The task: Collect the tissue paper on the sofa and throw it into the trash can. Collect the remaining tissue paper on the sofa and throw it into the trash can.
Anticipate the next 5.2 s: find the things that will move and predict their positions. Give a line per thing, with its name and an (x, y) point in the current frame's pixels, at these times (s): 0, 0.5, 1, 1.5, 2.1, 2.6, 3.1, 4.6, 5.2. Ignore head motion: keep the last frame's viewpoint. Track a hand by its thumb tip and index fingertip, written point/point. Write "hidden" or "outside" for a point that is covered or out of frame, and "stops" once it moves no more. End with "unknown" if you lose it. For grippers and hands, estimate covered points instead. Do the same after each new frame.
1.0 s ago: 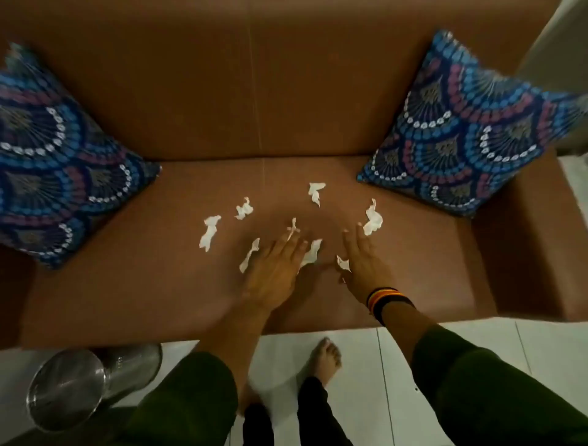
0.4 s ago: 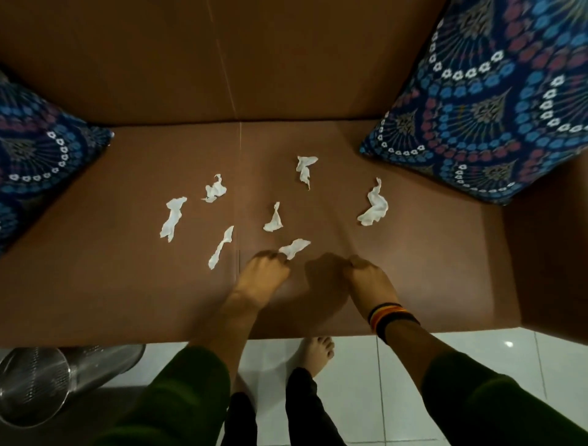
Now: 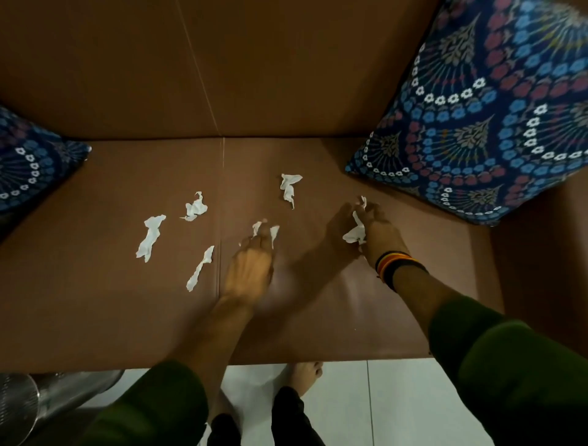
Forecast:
small crumpled white tissue: (194, 208) (194, 208) (194, 208) (194, 208) (194, 208) (194, 208) hidden (200, 213) (109, 270)
thin twisted white tissue: (199, 268) (199, 268) (199, 268) (199, 268) (199, 268) (199, 268) (199, 268) (199, 268) (180, 260)
small white tissue scrap: (256, 228) (237, 218) (239, 227) (278, 246) (91, 336) hidden hidden hidden hidden
white tissue scrap: (274, 234) (265, 233) (281, 240) (286, 254) (93, 352) outside hidden hidden hidden
crumpled white tissue: (289, 188) (289, 188) (289, 188) (289, 188) (289, 188) hidden hidden (272, 223) hidden
large crumpled white tissue: (356, 230) (336, 257) (329, 265) (322, 267) (159, 314) outside hidden hidden hidden
tiny white tissue scrap: hidden hidden (334, 287) (325, 290) (183, 320) hidden hidden hidden hidden
left hand: (261, 260)/(262, 221) (257, 250)/(256, 249) (268, 247)/(269, 232) (266, 255)/(271, 245) (75, 349)/(102, 342) outside outside (181, 228)/(187, 220) (86, 280)/(102, 271)
right hand: (368, 246)/(357, 206) (334, 264)/(332, 265) (330, 272)/(328, 265) (323, 275)/(321, 266) (183, 308)/(170, 307) outside outside (267, 223)/(261, 221) (153, 271)/(149, 259)

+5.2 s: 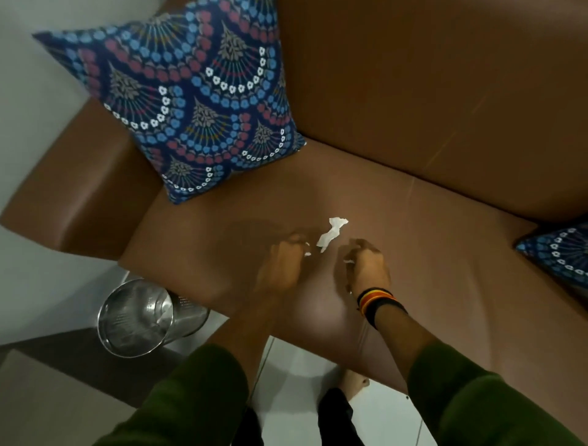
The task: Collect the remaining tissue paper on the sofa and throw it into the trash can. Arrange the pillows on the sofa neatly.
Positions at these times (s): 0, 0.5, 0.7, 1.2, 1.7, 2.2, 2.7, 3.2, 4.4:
long crumpled white tissue: (332, 233) (342, 242) (324, 247) (216, 274) (117, 320) hidden hidden hidden hidden
thin twisted white tissue: (350, 263) (352, 290) (348, 282) (258, 277) (148, 310) hidden hidden hidden hidden
blue patterned pillow: (188, 97) (188, 97) (188, 97) (188, 97) (188, 97) (188, 97) (188, 97) (194, 96) (409, 118)
left hand: (303, 251)/(307, 249) (325, 258)/(323, 260) (325, 257)/(327, 252) (193, 285)/(198, 287) (91, 328)/(97, 325) (122, 334)/(108, 307) (143, 196)/(116, 173) (172, 113)/(142, 103) outside/(584, 141)
right hand: (356, 267)/(349, 255) (359, 295)/(354, 288) (355, 290)/(348, 277) (255, 284)/(244, 279) (127, 310)/(130, 313) (149, 336)/(136, 306) (209, 169)/(238, 142) (230, 71)/(273, 57) outside

